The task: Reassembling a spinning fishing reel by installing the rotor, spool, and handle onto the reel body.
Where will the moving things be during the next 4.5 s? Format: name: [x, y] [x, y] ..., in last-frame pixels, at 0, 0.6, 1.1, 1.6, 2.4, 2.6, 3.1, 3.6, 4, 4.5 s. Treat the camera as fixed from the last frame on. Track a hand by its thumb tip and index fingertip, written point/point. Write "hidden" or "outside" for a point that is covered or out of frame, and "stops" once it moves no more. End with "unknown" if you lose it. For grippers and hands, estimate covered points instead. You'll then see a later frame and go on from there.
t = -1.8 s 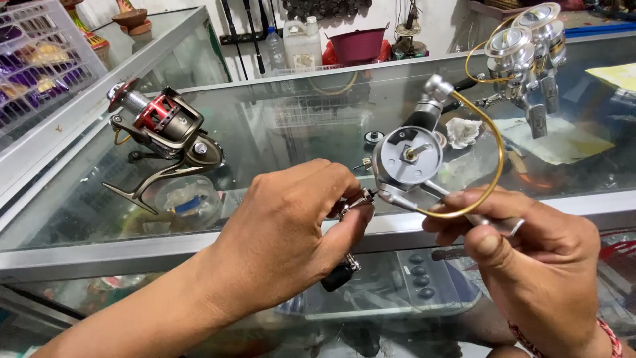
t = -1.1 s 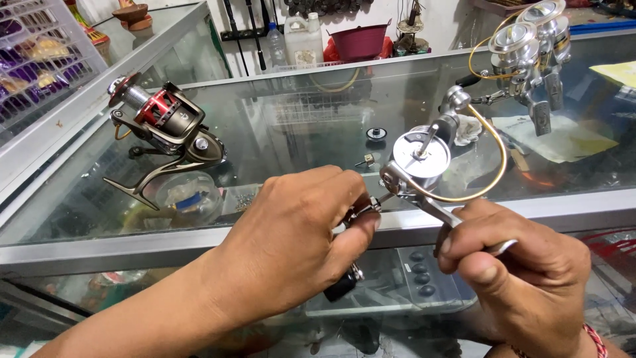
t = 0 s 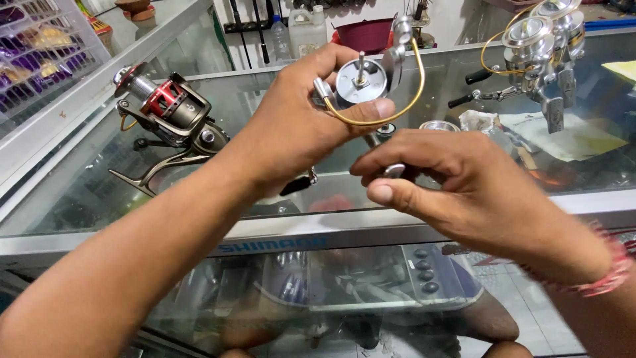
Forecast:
silver spinning reel body with gold bail: [361, 87] [337, 116] [331, 111] [337, 111] [332, 103] [334, 105] [330, 102] stops
reel crank handle with black knob: [308, 177] [294, 164] [289, 162] [296, 163] [291, 167] stops
silver handle screw cap: [378, 156] [378, 156] [373, 118] [372, 112] [365, 115] [366, 115] [367, 116] stops
left hand: [391, 109]/[371, 79] [350, 131]/[358, 115] [343, 125]/[354, 110] [348, 124]/[356, 108] [346, 119]/[354, 98] [348, 121]/[355, 101] [344, 119]/[351, 99] [343, 119]/[350, 98] [343, 124]/[349, 102] [342, 119]/[348, 95]
right hand: [367, 189]/[357, 179] [388, 175]/[369, 150] [387, 136]/[379, 116] [379, 136]/[382, 66] [374, 139]/[382, 64] [371, 141]/[374, 67] [372, 127]/[377, 43] [370, 138]/[377, 117] [377, 150]/[387, 132] [371, 161]/[387, 130]

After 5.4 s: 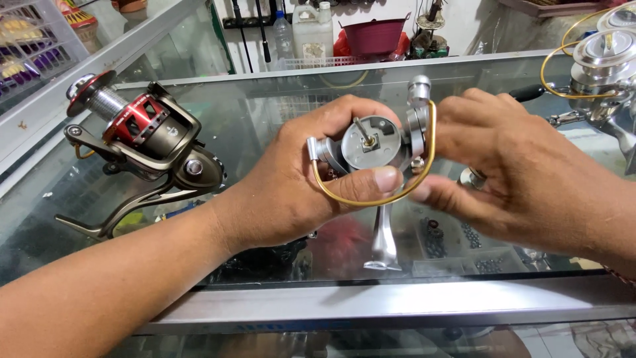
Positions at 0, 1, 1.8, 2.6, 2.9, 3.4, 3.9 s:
right hand: [413, 194]/[396, 166] [433, 185]/[429, 152] [428, 195]/[425, 149] [425, 185]/[427, 161] [411, 211]/[411, 154] [415, 209]/[417, 148] [416, 197]/[422, 140]

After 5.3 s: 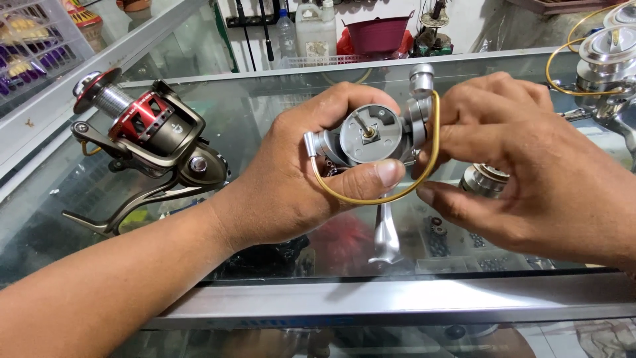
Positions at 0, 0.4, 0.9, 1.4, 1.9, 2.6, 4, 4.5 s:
silver spinning reel body with gold bail: [371, 137] [371, 138] [368, 132] [375, 140] [379, 147] [382, 156] [377, 167] [376, 168]
left hand: [396, 171]/[393, 122] [397, 170]/[394, 124] [392, 164]/[387, 119] [398, 173]/[393, 126] [404, 181]/[406, 137] [404, 189]/[406, 145] [390, 213]/[395, 172] [380, 216]/[397, 169]
right hand: [425, 200]/[410, 174] [432, 186]/[433, 142] [421, 209]/[425, 199] [415, 195]/[409, 149] [421, 187]/[420, 161] [420, 188]/[428, 185] [417, 207]/[388, 87] [420, 207]/[389, 81]

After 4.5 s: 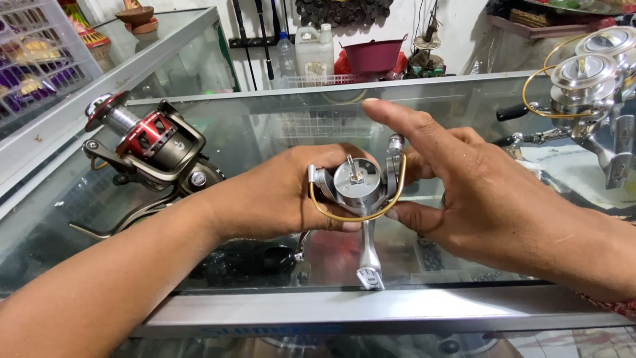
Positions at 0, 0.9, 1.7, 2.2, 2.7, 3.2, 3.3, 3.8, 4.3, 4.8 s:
silver spinning reel body with gold bail: [357, 183] [357, 182] [358, 181] [358, 178] [346, 161] stops
reel crank handle with black knob: [300, 249] [302, 248] [304, 246] [304, 242] [299, 224] [302, 226] [301, 222] [309, 203] stops
silver handle screw cap: hidden hidden hidden [410, 176] hidden hidden hidden [373, 183] [373, 183] hidden
left hand: [361, 227]/[378, 184] [361, 233]/[380, 181] [364, 228]/[374, 189] [364, 228]/[387, 179] [355, 209]/[357, 167] [354, 206]/[360, 155] [350, 205]/[358, 148] [292, 210]/[300, 111] [441, 277]/[435, 305] [397, 246]/[415, 264]
right hand: [401, 220]/[371, 104] [407, 216]/[376, 99] [401, 215]/[374, 84] [423, 190]/[375, 101] [453, 190]/[424, 155] [438, 246]/[417, 244] [433, 241]/[420, 248] [431, 243]/[426, 247] [439, 211]/[426, 210] [457, 123]/[461, 126]

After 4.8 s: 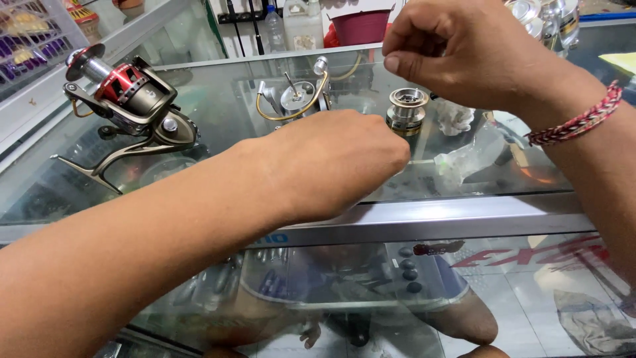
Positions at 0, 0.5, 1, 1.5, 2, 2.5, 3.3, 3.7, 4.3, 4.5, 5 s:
left hand: [335, 165]/[348, 178] [358, 175]/[364, 186] [382, 179]/[375, 179] [374, 182]/[373, 183] [359, 182]/[363, 192] [331, 91]/[352, 96] [275, 67]/[273, 66] [280, 76]/[277, 73] [281, 79]/[270, 73] [279, 76]/[269, 72] [273, 69]/[254, 76]
right hand: [389, 59]/[392, 62] [385, 67]/[392, 69] [388, 67]/[391, 66] [387, 68]/[391, 70] [384, 80]/[387, 82] [394, 77]/[389, 75] [369, 92]/[370, 91] [369, 93]/[368, 94] [369, 96]/[365, 97] [368, 101]/[365, 99] [366, 151]/[361, 148]

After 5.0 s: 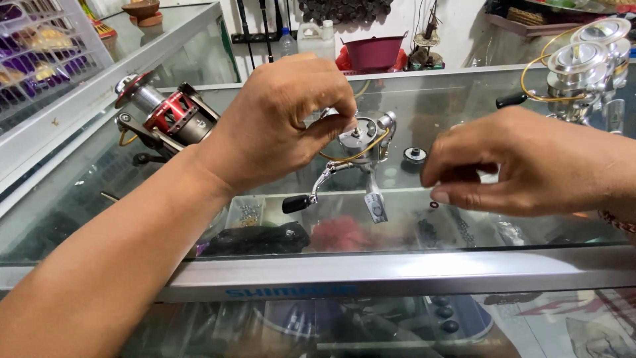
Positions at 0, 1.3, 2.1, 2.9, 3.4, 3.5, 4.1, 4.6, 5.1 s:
toothed metal washer: [355, 121] [353, 137] [353, 137] [353, 137] [353, 137] [353, 137] hidden hidden hidden
small red washer: [433, 205] hidden [438, 199] [404, 152] [375, 109] [358, 95] [335, 108] [339, 123] [341, 127]
left hand: [354, 115]/[342, 124] [356, 127]/[357, 109] [355, 113]/[356, 110] [338, 76]/[331, 93] [322, 65]/[315, 77] [321, 65]/[317, 75] [335, 106]/[345, 112] [350, 103]/[351, 110] [345, 111]/[352, 113]
right hand: [440, 199]/[430, 194] [437, 203]/[434, 209] [442, 201]/[438, 204] [443, 194]/[447, 201] [396, 121]/[381, 116] [366, 101]/[350, 96] [334, 109]/[324, 101] [343, 124]/[325, 120] [344, 132]/[327, 128]

